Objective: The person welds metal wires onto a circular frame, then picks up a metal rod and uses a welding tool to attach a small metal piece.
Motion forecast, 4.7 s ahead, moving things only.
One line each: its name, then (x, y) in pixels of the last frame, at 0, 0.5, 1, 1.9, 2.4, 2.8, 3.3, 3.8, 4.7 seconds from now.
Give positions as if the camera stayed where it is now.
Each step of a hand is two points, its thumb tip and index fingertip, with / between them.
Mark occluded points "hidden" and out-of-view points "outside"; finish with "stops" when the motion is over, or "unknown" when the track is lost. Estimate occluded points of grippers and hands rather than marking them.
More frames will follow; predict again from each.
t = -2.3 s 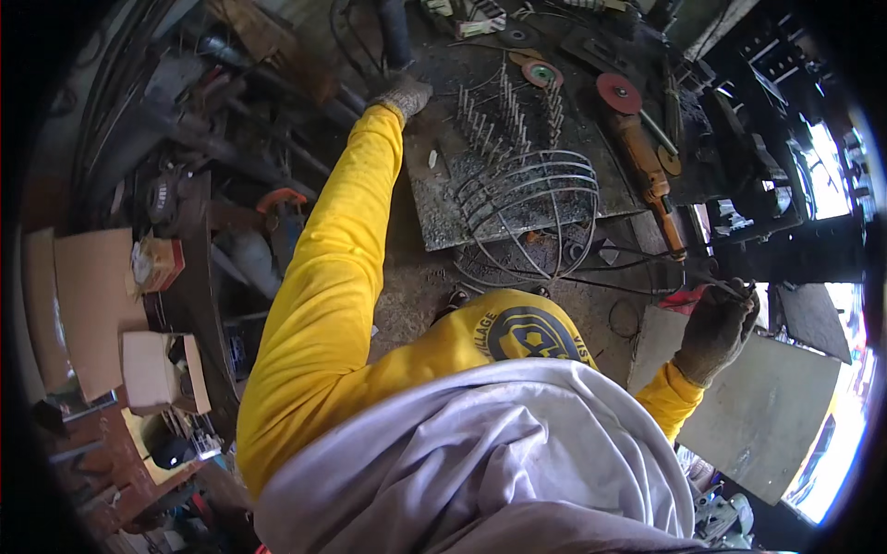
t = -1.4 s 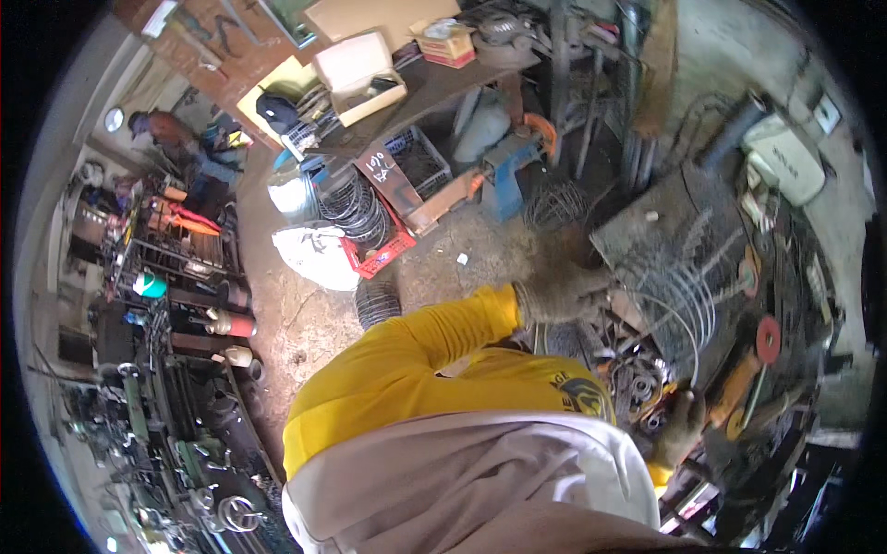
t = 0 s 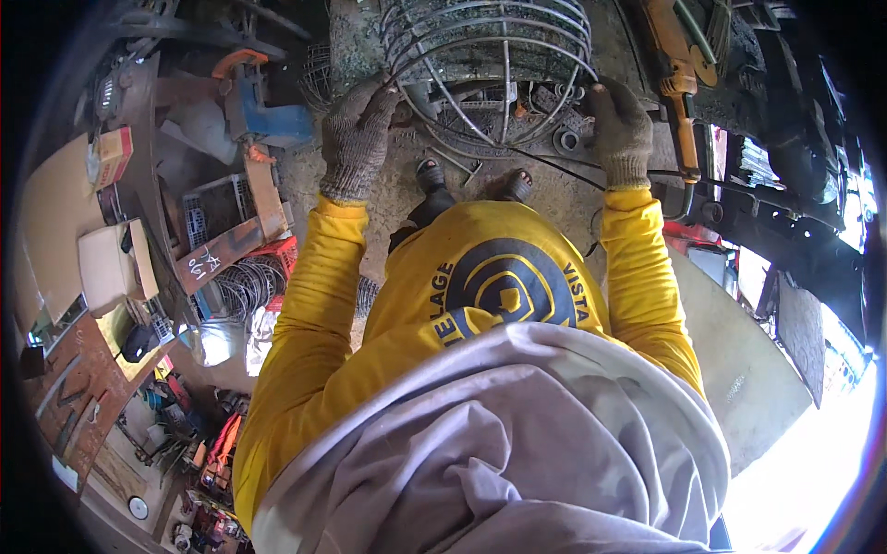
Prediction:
curved metal wire: (499, 39) (500, 40) (486, 41) (495, 44) (496, 40) (492, 40) (491, 47) (478, 50) (487, 59)
left hand: (390, 94)/(389, 79) (381, 106)/(382, 78) (369, 102)/(364, 79) (373, 110)/(375, 86) (392, 103)/(386, 87) (378, 94)/(376, 76) (375, 94)/(373, 79) (366, 95)/(360, 79) (367, 106)/(364, 89)
right hand: (593, 89)/(591, 82) (598, 91)/(590, 88) (623, 112)/(607, 93) (603, 96)/(595, 90) (606, 96)/(598, 91) (594, 93)/(588, 84) (592, 92)/(583, 85) (641, 95)/(605, 83) (589, 99)/(587, 88)

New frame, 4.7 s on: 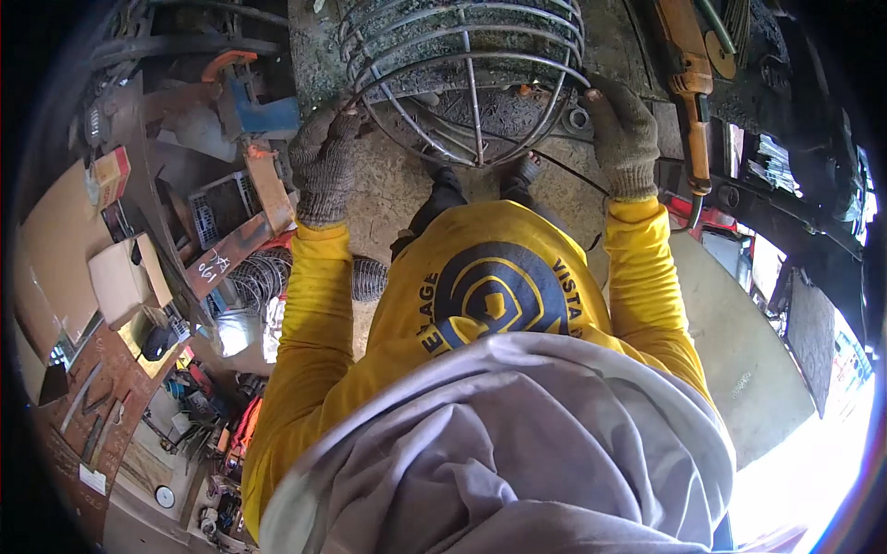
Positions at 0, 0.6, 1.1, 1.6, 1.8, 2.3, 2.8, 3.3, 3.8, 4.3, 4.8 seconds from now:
curved metal wire: (468, 55) (472, 63) (473, 63) (475, 63) (475, 60) (475, 59) (448, 60) (434, 44) (428, 44) (472, 51) (483, 54)
welding electrode holder: hidden hidden hidden hidden hidden hidden hidden (802, 210) (814, 218) (843, 235) (829, 193)
left hand: (346, 117)/(342, 98) (351, 115)/(347, 98) (353, 118)/(348, 99) (351, 115)/(347, 97) (356, 113)/(350, 95) (355, 111)/(351, 96) (352, 120)/(361, 104) (337, 112)/(330, 92) (337, 108)/(335, 87) (358, 109)/(356, 86) (364, 109)/(360, 92)
right hand: (587, 94)/(585, 81) (590, 96)/(587, 82) (592, 95)/(588, 80) (591, 93)/(587, 83) (592, 92)/(590, 80) (595, 92)/(598, 74) (772, 188)/(785, 184) (777, 179)/(779, 203) (795, 192)/(794, 204) (812, 241)/(809, 222) (796, 261)/(818, 220)

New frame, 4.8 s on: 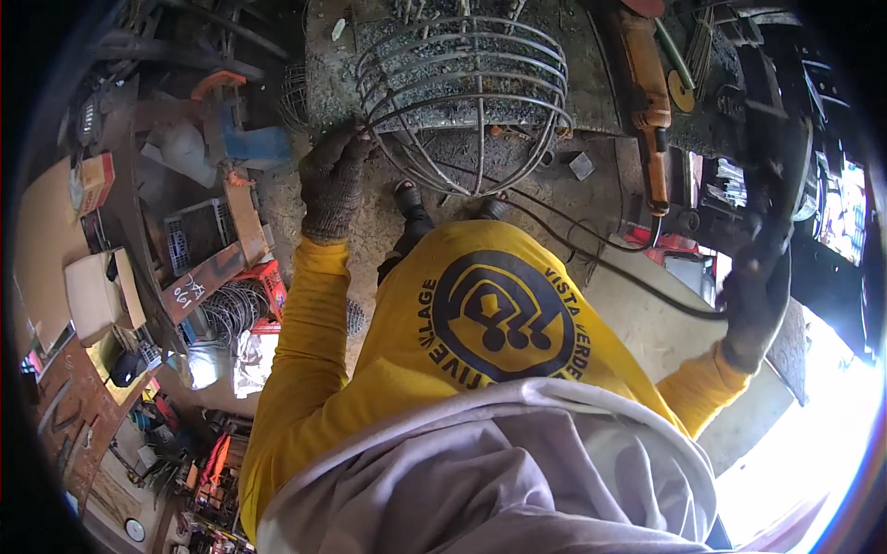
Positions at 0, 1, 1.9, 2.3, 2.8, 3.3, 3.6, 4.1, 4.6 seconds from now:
welding electrode holder: (779, 194) (606, 120) (586, 124) (587, 123) (589, 122) stops
right hand: (753, 255)/(771, 219) (613, 210)/(627, 149) (602, 208)/(618, 141) (602, 204)/(622, 140) (604, 205)/(624, 139) (605, 204)/(626, 138) (611, 206)/(623, 138) (608, 205)/(613, 150) (602, 205)/(599, 177)

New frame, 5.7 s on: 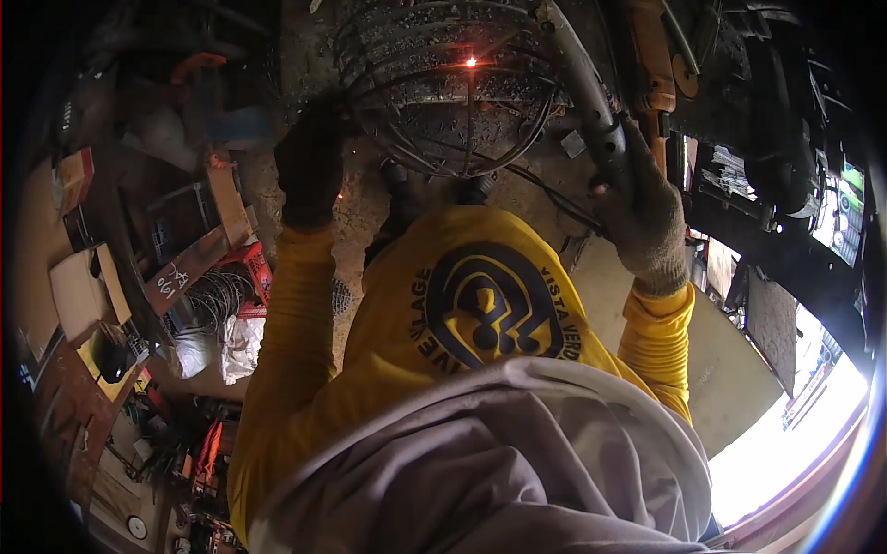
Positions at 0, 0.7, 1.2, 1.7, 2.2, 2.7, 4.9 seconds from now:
welding electrode holder: (592, 100) (581, 94) (589, 93) (584, 94) (577, 90) (599, 78) (569, 87)
right hand: (604, 181)/(625, 115) (591, 186)/(597, 135) (599, 191)/(617, 127) (599, 189)/(617, 115) (592, 182)/(613, 114) (601, 180)/(632, 110) (586, 191)/(606, 116)

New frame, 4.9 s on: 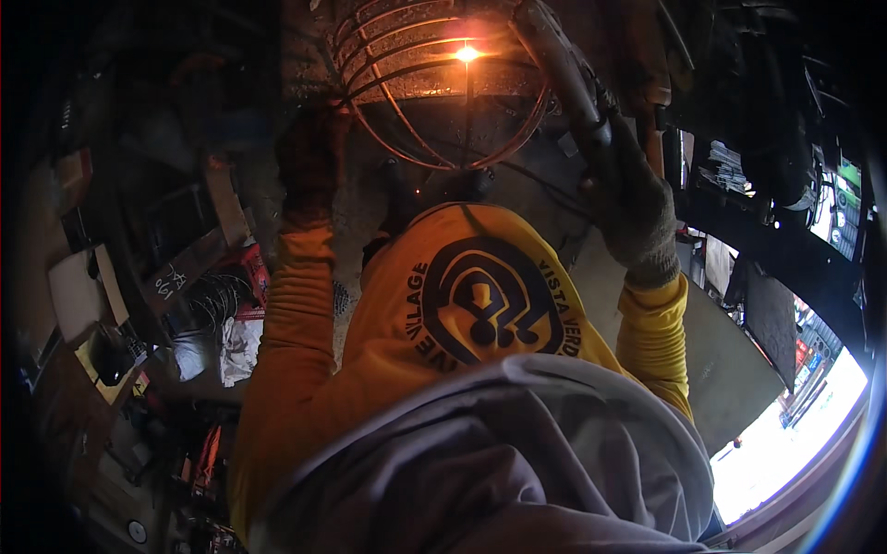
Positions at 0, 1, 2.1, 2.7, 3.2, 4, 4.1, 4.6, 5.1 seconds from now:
curved metal wire: (457, 60) (458, 59) (455, 58) (412, 57) (413, 50) (440, 55) (454, 55) (428, 54) (474, 63)
welding electrode holder: (571, 86) (574, 87) (742, 122) (807, 276) (800, 220) (765, 207) (768, 216) (776, 235) (768, 225)
left hand: (345, 113)/(339, 100) (332, 117)/(337, 102) (340, 118)/(339, 103) (323, 114)/(326, 103) (331, 127)/(321, 105) (320, 113)/(324, 103) (321, 111)/(329, 103) (319, 111)/(337, 95) (332, 101)/(372, 99)
right hand: (588, 189)/(608, 115) (586, 186)/(594, 120) (668, 168)/(690, 143) (777, 269)/(780, 263) (788, 204)/(790, 218) (761, 193)/(761, 202) (758, 195)/(758, 206) (767, 226)/(775, 238) (584, 96)/(522, 92)

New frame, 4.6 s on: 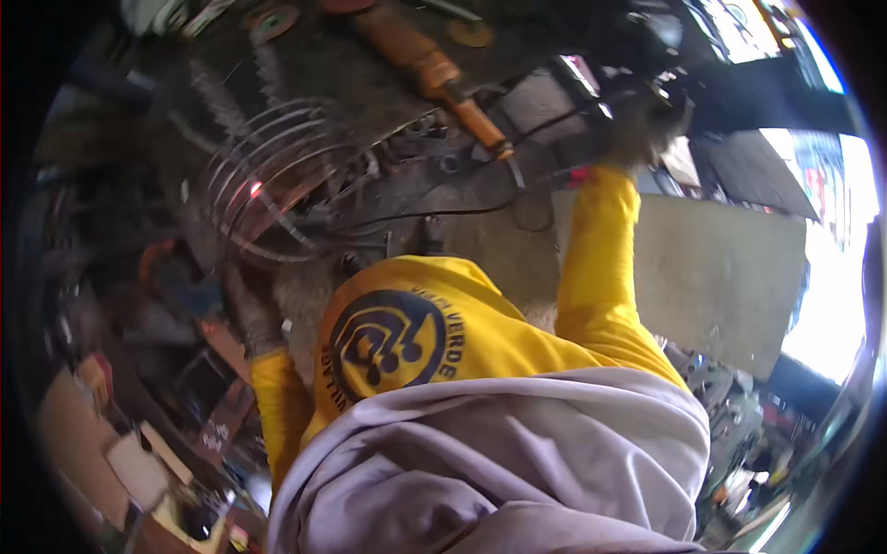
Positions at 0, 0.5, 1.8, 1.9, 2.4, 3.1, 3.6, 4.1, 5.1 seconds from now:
welding electrode holder: (665, 83) (642, 78) stops
orange angle grinder: (423, 62) (423, 62) (423, 62) (423, 62) (423, 62) (423, 62) (423, 68) (414, 24) (397, 26)
left hand: (229, 266)/(238, 247) (234, 255)/(258, 237) (240, 260)/(258, 238) (238, 262)/(261, 239) (217, 277)/(247, 255) (222, 298)/(251, 282) (382, 366)/(370, 363) (378, 340)/(370, 336) (376, 326)/(381, 329)
right hand: (645, 83)/(669, 87) (387, 126)/(345, 160) (387, 131)/(354, 149) (384, 131)/(352, 145) (369, 142)/(349, 156) (384, 177)/(381, 178) (449, 137)/(461, 120) (454, 97)/(454, 93) (455, 75)/(464, 57)

